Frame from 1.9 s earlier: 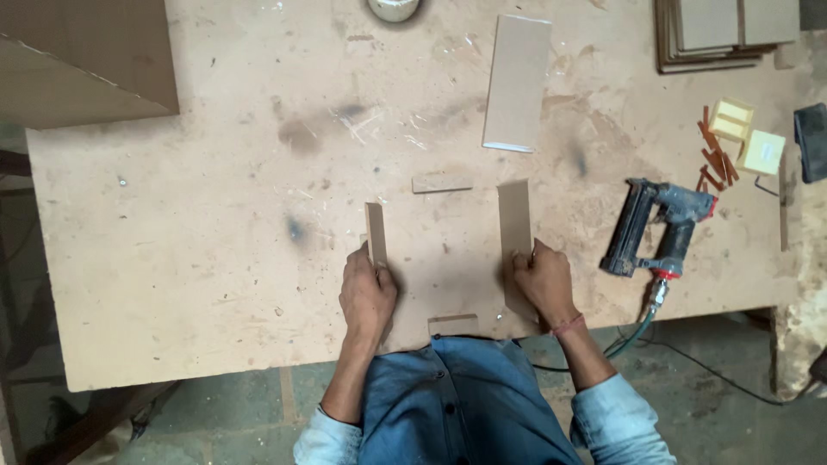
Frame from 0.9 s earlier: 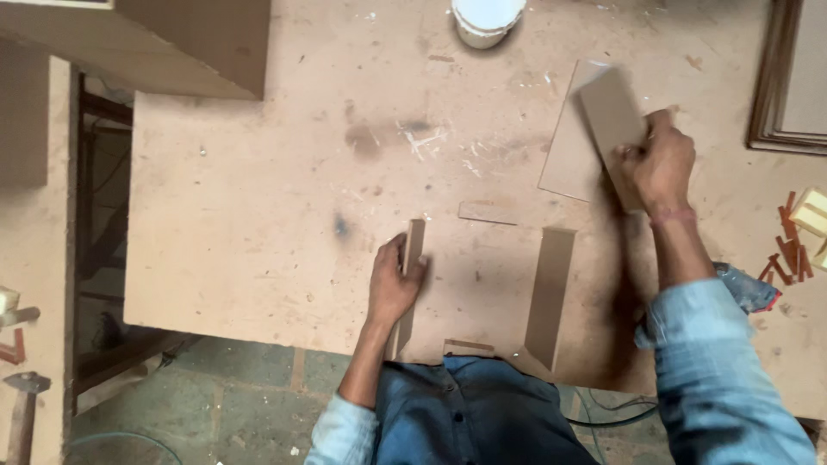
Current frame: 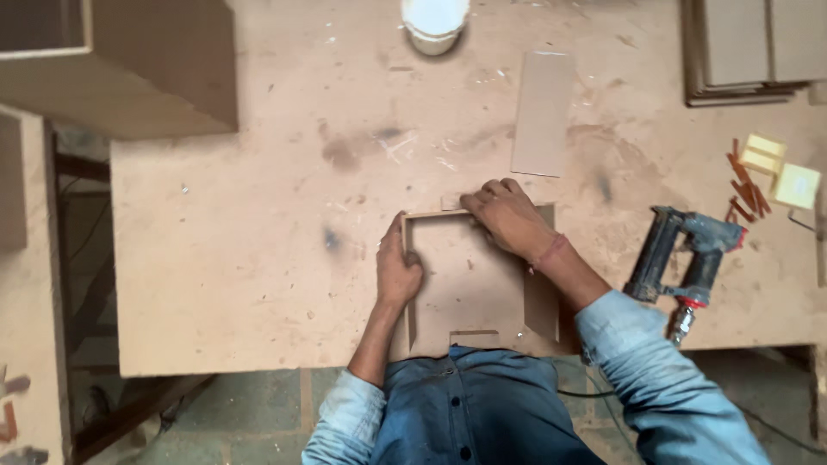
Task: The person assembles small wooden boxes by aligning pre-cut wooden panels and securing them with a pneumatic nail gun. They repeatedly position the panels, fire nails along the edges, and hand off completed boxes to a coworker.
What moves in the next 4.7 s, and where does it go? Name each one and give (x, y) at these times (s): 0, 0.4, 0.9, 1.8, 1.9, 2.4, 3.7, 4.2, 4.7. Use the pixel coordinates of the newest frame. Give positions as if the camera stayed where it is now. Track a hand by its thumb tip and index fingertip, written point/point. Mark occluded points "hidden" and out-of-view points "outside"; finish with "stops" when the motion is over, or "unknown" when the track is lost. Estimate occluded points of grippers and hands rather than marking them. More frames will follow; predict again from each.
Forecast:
rectangular wooden panel: (408, 279) (420, 277) (422, 281) (420, 296) (408, 284) (408, 284) (397, 259) (401, 257) (407, 270)
rectangular wooden panel: (540, 284) (540, 269) stops
rectangular wooden panel: (543, 114) (543, 114) (543, 114) (543, 114) (537, 127) (687, 258) (460, 331) (465, 327) (497, 338)
left hand: (406, 260)/(400, 214) (408, 254)/(401, 212) (407, 257)/(402, 212) (405, 254)/(381, 229) (387, 263)/(359, 244) (352, 261)/(349, 242) (386, 340)/(401, 311) (391, 332)/(401, 310) (483, 359)/(504, 321)
right hand: (482, 216)/(470, 203) (544, 241)/(549, 205) (539, 247)/(540, 198) (534, 164)/(564, 140) (514, 141)/(564, 118) (698, 304)/(699, 271) (459, 331)/(460, 328) (461, 314)/(466, 331) (537, 347)/(545, 334)

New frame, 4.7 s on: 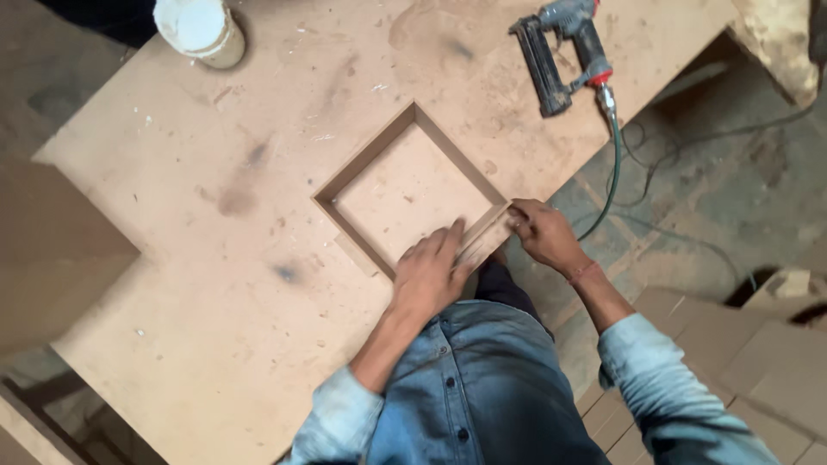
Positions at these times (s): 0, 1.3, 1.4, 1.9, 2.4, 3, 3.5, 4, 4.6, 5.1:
gray and red pneumatic nail gun: (563, 45) (563, 45) (563, 45) (564, 105) (580, 160) (560, 183) (566, 179) (577, 174) (576, 173) (584, 170)
left hand: (470, 261)/(457, 218) (512, 211)/(486, 178) (511, 209)/(486, 176) (509, 208)/(488, 173) (518, 201)/(491, 170) (518, 200)/(491, 170) (518, 200)/(490, 169) (519, 198)/(489, 167) (518, 197)/(489, 165) (494, 192)/(477, 160)
right hand: (513, 219)/(512, 204) (564, 123)/(552, 104) (575, 75)/(583, 46) (573, 109)/(580, 109) (580, 165)/(571, 165) (568, 189)/(558, 187) (571, 189)/(564, 183) (581, 188)/(572, 184) (583, 184)/(572, 181) (590, 185)/(577, 181)

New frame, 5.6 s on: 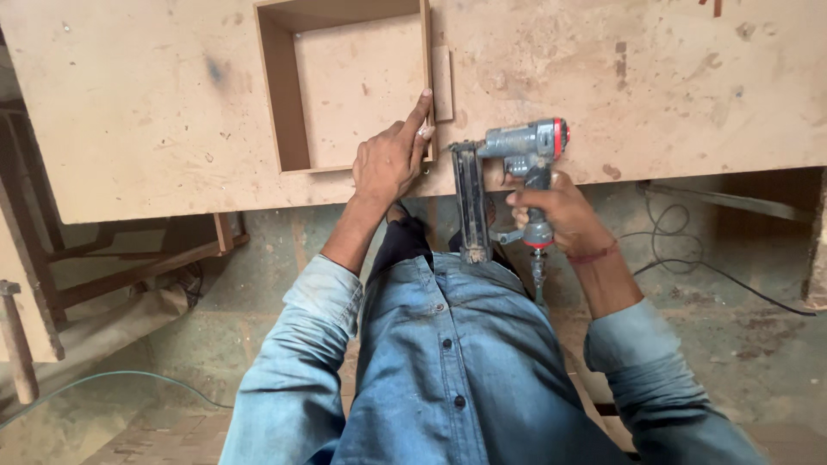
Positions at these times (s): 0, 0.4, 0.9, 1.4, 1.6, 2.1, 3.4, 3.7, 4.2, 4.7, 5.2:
gray and red pneumatic nail gun: (510, 177) (495, 218) (478, 213) (476, 212) (479, 214) (477, 215) (512, 221) (566, 144) (543, 24) (524, 33) (517, 49)
left hand: (428, 135)/(427, 91) (408, 199)/(404, 193) (447, 221)/(433, 214) (446, 220)/(433, 212) (444, 222)/(430, 210) (442, 224)/(428, 210) (446, 193)/(443, 158) (463, 180)/(458, 149) outside (452, 4)/(445, 12) (452, 12)/(444, 18)
right hand: (518, 199)/(512, 183) (474, 253)/(487, 195) (475, 267)/(472, 214) (471, 267)/(471, 217) (468, 269)/(472, 221) (471, 273)/(471, 219) (538, 250)/(547, 186) (565, 174)/(598, 126) (551, 32)/(548, 27) (531, 39)/(526, 37) (520, 59)/(516, 58)

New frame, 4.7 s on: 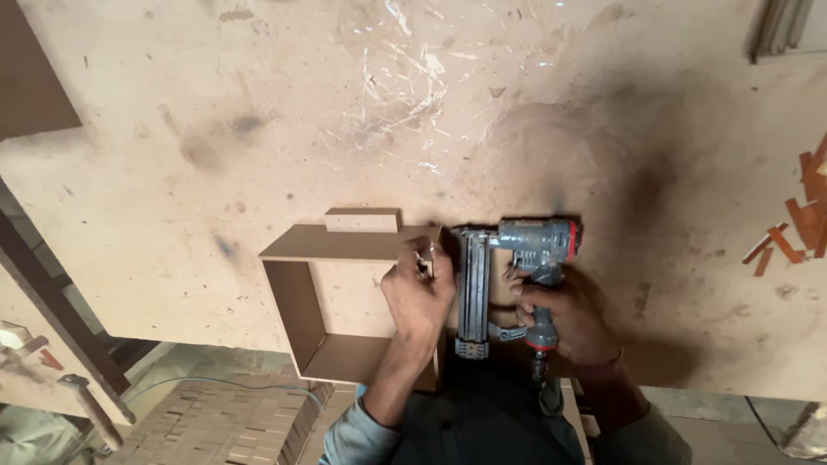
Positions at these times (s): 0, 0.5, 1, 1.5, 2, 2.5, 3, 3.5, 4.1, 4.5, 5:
gray and red pneumatic nail gun: (514, 274) (507, 274) (509, 281) (512, 294) (536, 265) (500, 169) (492, 166) (513, 181) (521, 188) (542, 194) (533, 197)
left hand: (434, 248)/(428, 240) (435, 250)/(427, 243) (432, 264)/(403, 235) (432, 265)/(409, 243) (440, 268)/(399, 240) (465, 273)/(393, 246) (474, 283)/(403, 252) (470, 284)/(402, 253) (488, 293)/(404, 253) (333, 286)/(287, 264) (272, 230)/(284, 214)
right hand: (521, 291)/(517, 276) (508, 299)/(505, 286) (512, 305)/(511, 293) (512, 320)/(513, 301) (543, 294)/(543, 268) (504, 181)/(513, 179) (501, 176)/(504, 179) (534, 187)/(531, 174) (552, 202)/(543, 191) (559, 218)/(570, 202) (535, 225)/(554, 186)

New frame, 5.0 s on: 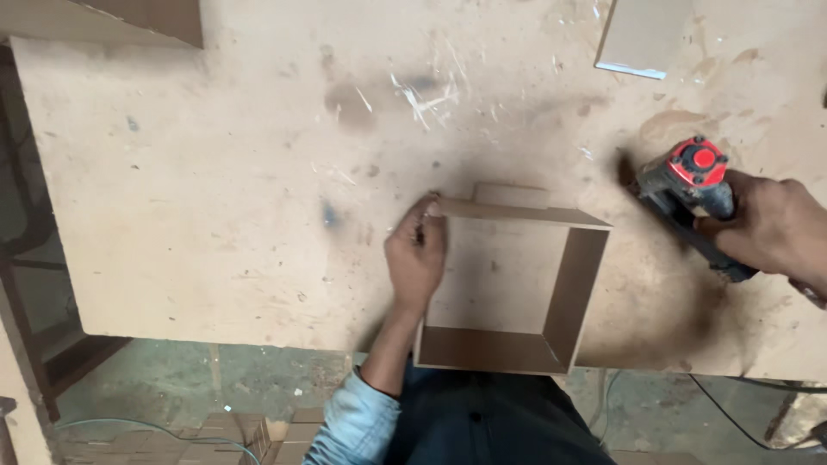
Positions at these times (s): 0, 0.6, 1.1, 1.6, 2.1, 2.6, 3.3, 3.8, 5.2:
gray and red pneumatic nail gun: (691, 200) (497, 140) (487, 144) (492, 147) (499, 154) (514, 168) (476, 160) (362, 237) (361, 229)
left hand: (435, 210)/(436, 196) (436, 212)/(433, 202) (442, 215)/(438, 206) (443, 222)/(411, 207) (445, 227)/(398, 210) (401, 225)/(389, 207) (365, 231)/(362, 212) (317, 228)/(327, 193) (322, 200)/(342, 181)
right hand: (700, 223)/(711, 193) (508, 153)/(498, 144) (502, 151)/(493, 152) (512, 152)/(517, 152) (518, 158)/(517, 152) (538, 178)/(536, 164) (491, 180)/(491, 165) (311, 283)/(372, 228) (314, 269)/(376, 235)

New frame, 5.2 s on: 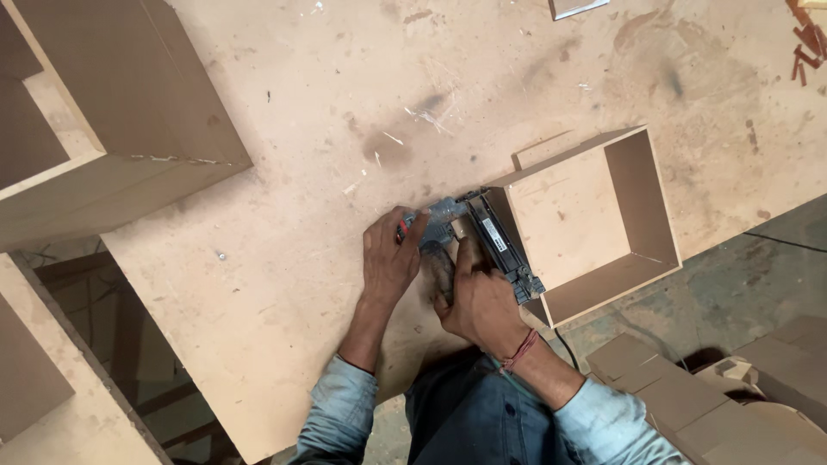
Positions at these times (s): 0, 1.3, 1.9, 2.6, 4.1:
gray and red pneumatic nail gun: (459, 243) (463, 242) (576, 301) (617, 362) (559, 281)
left hand: (408, 243)/(425, 211) (405, 246)/(424, 213) (467, 303)/(486, 265) (527, 261)/(557, 235) (574, 234)/(619, 228)
right hand: (440, 299)/(473, 240) (442, 302)/(475, 241) (558, 369)/(606, 302) (601, 384)/(629, 367) (549, 302)/(546, 280)

